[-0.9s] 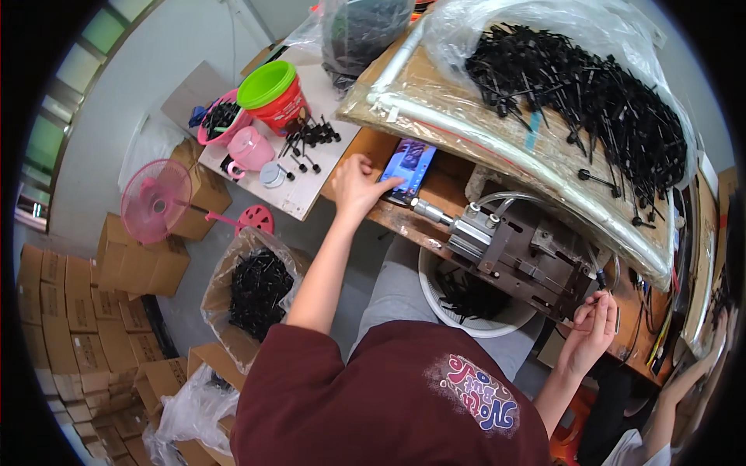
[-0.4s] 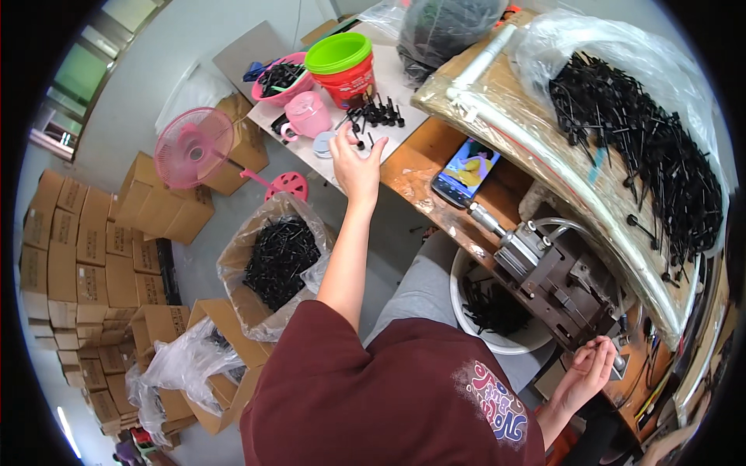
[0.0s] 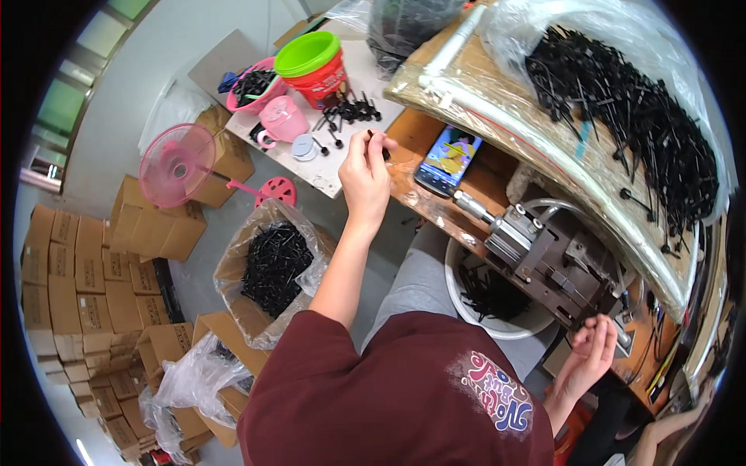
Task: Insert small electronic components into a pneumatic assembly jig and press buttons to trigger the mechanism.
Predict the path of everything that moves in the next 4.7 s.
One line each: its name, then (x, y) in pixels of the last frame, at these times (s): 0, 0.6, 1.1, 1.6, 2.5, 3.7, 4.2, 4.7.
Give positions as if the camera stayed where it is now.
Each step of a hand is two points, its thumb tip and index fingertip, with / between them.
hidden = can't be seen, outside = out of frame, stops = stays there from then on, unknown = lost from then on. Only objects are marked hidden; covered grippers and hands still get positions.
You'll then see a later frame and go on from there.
black plastic stem component with cylindrical head: (380, 147) (558, 321) (562, 331) (558, 335) (555, 336) (552, 291) (553, 294) hidden
left hand: (378, 138)/(383, 141) (534, 340)/(557, 326) (527, 349)/(549, 338) (529, 351)/(547, 338) (525, 351)/(545, 341) (534, 312)/(543, 303) (515, 277)/(516, 274) (434, 179)/(396, 142)
right hand: (602, 325)/(600, 314) (597, 301)/(582, 301) (602, 304)/(585, 306) (592, 313)/(580, 309) (587, 313)/(576, 308) (556, 337)/(553, 328) stops

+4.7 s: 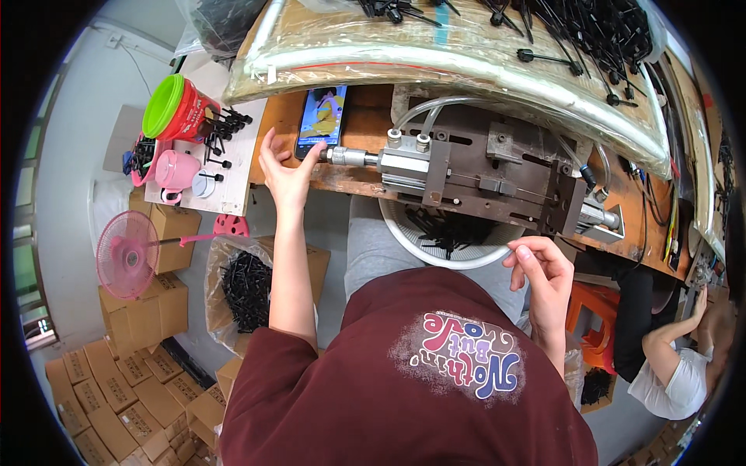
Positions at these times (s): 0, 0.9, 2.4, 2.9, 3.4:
left hand: (323, 147)/(274, 132) (277, 105)/(285, 97) unknown
right hand: (521, 249)/(512, 245) (516, 252)/(507, 246) (491, 242)/(489, 235) (498, 244)/(488, 237) (517, 246)/(492, 235)

